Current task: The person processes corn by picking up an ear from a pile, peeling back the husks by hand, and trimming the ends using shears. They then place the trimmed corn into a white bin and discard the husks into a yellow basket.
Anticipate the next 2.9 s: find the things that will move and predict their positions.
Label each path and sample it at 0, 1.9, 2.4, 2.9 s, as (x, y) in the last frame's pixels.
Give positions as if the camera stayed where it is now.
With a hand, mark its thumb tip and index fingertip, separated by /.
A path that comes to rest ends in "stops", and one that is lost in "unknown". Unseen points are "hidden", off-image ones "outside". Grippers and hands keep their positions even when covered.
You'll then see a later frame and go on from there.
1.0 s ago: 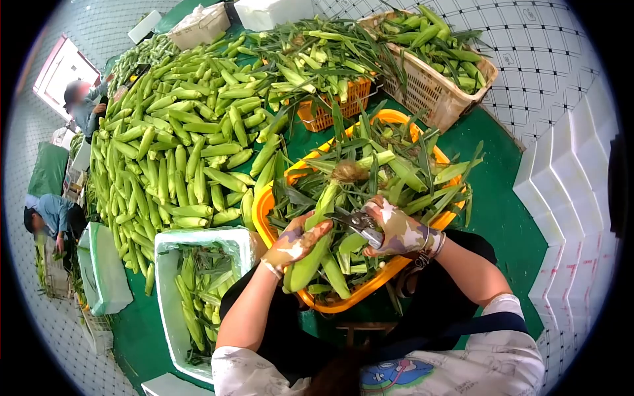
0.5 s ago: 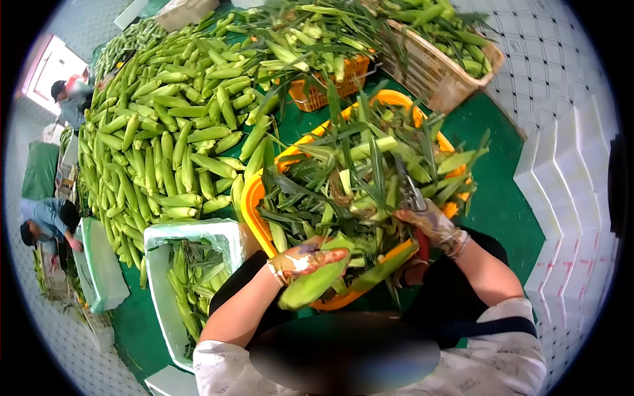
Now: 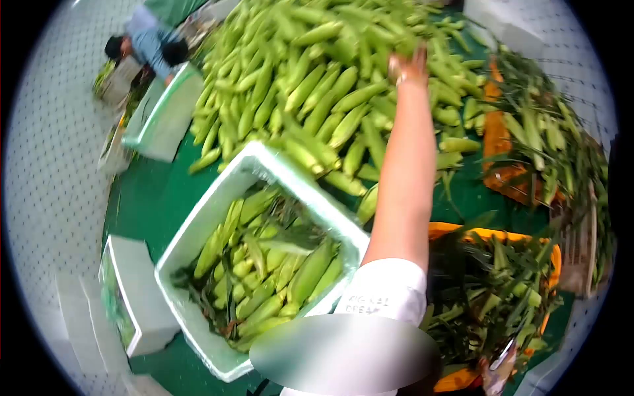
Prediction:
red-handled metal shears: (501, 360) (493, 379) (543, 370) (551, 351)
green ear of corn with brown silk: hidden (501, 363) (537, 361) (544, 339)
left hand: (402, 41)/(400, 41) (533, 335)/(525, 328) (491, 309)/(479, 304) (511, 378)/(526, 341)
right hand: (485, 356)/(512, 336) (476, 390)/(496, 358) (538, 370)/(546, 350) (527, 369)/(562, 333)

